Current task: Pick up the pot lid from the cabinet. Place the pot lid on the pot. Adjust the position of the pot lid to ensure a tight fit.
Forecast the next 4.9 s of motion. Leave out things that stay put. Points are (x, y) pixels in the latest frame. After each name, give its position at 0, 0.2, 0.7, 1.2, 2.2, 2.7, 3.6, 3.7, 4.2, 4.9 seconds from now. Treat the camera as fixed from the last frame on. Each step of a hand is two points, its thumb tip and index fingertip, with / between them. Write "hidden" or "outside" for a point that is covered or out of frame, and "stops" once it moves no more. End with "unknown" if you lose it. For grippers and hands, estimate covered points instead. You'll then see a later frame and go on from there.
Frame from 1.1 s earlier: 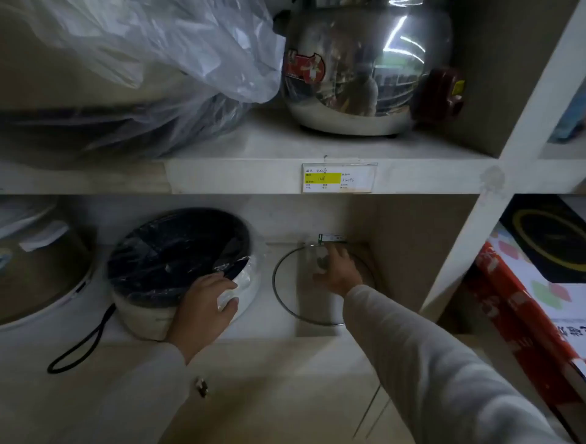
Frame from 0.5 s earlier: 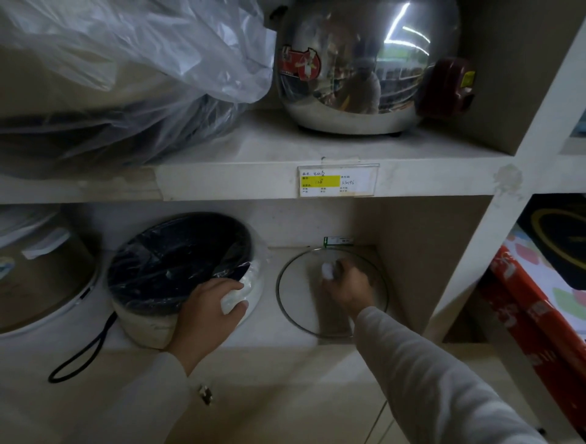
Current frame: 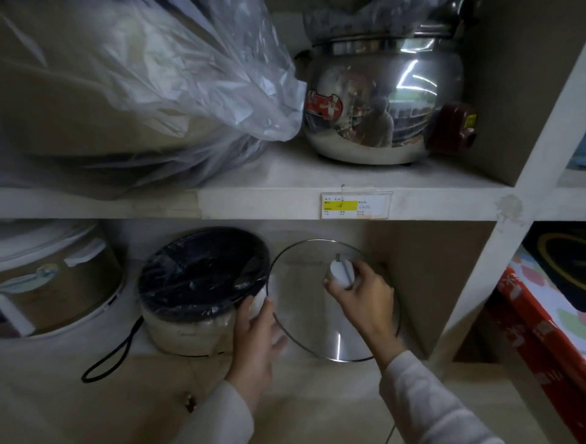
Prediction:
glass pot lid with white knob: (333, 299) (299, 306) (209, 309) (197, 276) (200, 274) (201, 274) (206, 274) (207, 274) (203, 273) (200, 274)
left hand: (273, 299)/(258, 289) (245, 298)/(225, 287) (160, 287)/(148, 277) (145, 265)/(142, 257) (167, 290)/(154, 258) (167, 290)/(161, 256) (171, 291)/(163, 252) (170, 289)/(165, 252) (171, 291)/(168, 253) (171, 296)/(168, 261)
right hand: (323, 279)/(343, 264) (280, 285)/(302, 264) (208, 303)/(218, 262) (182, 262)/(197, 240) (191, 257)/(208, 240) (192, 256)/(209, 237) (248, 255)/(264, 252) (249, 255)/(264, 250) (219, 259)/(227, 235) (203, 271)/(221, 239)

